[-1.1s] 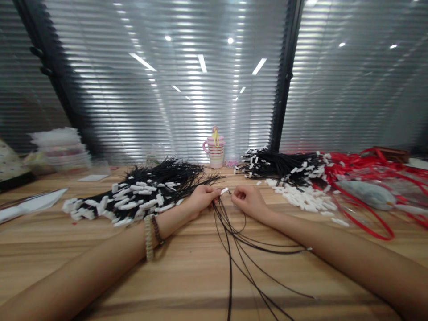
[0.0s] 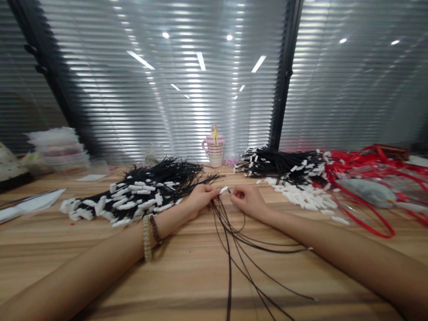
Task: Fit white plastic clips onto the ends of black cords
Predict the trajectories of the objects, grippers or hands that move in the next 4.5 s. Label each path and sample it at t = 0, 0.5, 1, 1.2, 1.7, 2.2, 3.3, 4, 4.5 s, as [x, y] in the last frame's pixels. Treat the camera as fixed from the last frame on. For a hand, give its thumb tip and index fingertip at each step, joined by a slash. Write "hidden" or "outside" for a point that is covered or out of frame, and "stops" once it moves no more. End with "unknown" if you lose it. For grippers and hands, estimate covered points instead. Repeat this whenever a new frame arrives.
white plastic clip: [223, 190] [224, 190] [224, 189] [224, 189] [225, 191] [225, 193] [221, 187] [225, 175] [224, 193]
left hand: [223, 190]/[221, 197] [223, 191]/[221, 197] [223, 191]/[222, 198] [224, 191]/[221, 199] [225, 192]/[222, 199] [226, 193]/[220, 201] [222, 187]/[219, 195] [223, 176]/[221, 185] [223, 191]/[220, 200]
right hand: [234, 197]/[235, 201] [234, 196]/[234, 201] [234, 195]/[234, 197] [234, 196]/[236, 197] [233, 193]/[231, 193] [233, 198]/[232, 200] [230, 193]/[231, 196] [239, 187]/[229, 189] [218, 183]/[216, 179]

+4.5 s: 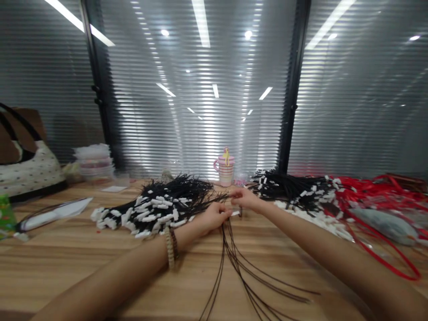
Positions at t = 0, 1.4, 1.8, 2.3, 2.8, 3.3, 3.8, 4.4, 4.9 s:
right hand: [230, 203]/[228, 199] [240, 211]/[237, 216] [256, 178]/[249, 179] [247, 191]/[247, 193] [244, 216]/[246, 222] [243, 215]/[245, 222] [242, 215]/[244, 222] [241, 219]/[245, 225] [240, 216]/[236, 221]

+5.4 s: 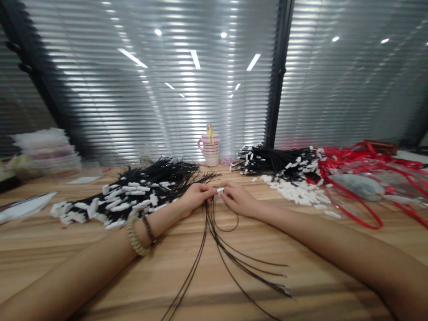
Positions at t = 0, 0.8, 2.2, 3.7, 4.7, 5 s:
bunch of black cords: [211, 225] [209, 217] [213, 206] [213, 206] [217, 209] [217, 206]
white plastic clip: [220, 190] [211, 178] [221, 199] [219, 183] stops
left hand: [219, 190]/[217, 197] [210, 180]/[210, 185] [217, 194]/[214, 202] [218, 181]/[219, 188] stops
right hand: [222, 194]/[220, 198] [225, 195]/[225, 199] [217, 184]/[214, 182] [220, 201]/[218, 198] unknown

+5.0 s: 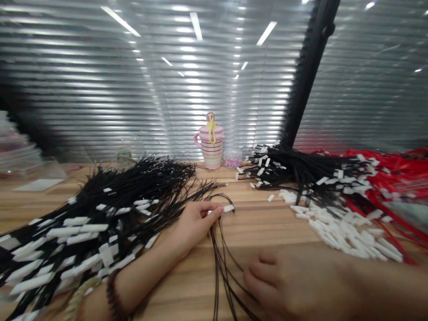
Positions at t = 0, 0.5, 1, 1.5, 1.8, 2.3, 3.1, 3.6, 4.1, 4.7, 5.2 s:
bunch of black cords: [220, 259] [219, 258] [220, 260] [218, 252] [217, 248] [216, 242] [217, 249] stops
white plastic clip: [228, 209] [228, 207] [229, 210] [223, 200] [221, 198] [220, 197] [225, 202] [224, 201] [225, 202] [228, 207] [230, 209]
left hand: [224, 209]/[224, 214] [225, 209]/[224, 213] [226, 210]/[226, 215] [221, 200]/[221, 209] [218, 198]/[220, 208] [217, 199]/[218, 206] [223, 203]/[221, 216] [222, 203]/[221, 214] [222, 203]/[220, 216] [226, 208]/[224, 221] [228, 209]/[226, 223]
right hand: [269, 313]/[256, 298] outside [287, 287]/[285, 295] [317, 181]/[309, 178] [245, 193]/[238, 191] [236, 213]/[235, 227] [232, 213]/[234, 224] [231, 209]/[232, 216] [232, 208]/[235, 218] [236, 211]/[238, 219] [236, 210]/[238, 218]

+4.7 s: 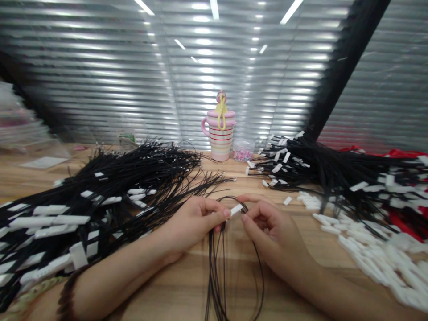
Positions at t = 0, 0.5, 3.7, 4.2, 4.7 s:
bunch of black cords: [215, 267] [216, 266] [214, 242] [209, 238] [214, 254]
white plastic clip: [235, 210] [238, 213] [229, 204] [226, 202] [226, 199]
left hand: [234, 211]/[230, 227] [236, 213]/[231, 229] [223, 207]/[218, 219] [227, 207]/[221, 216] [225, 200]/[224, 212]

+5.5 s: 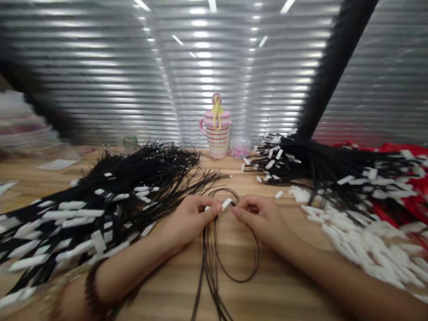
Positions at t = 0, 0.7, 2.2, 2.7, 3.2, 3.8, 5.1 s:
bunch of black cords: [210, 259] hidden [208, 262] [208, 266] [209, 262] [202, 248] [207, 269]
white plastic clip: [226, 204] hidden [226, 212] [228, 213] [227, 211] [214, 193] [226, 206]
right hand: [234, 220]/[237, 228] [252, 190]/[256, 184] unknown

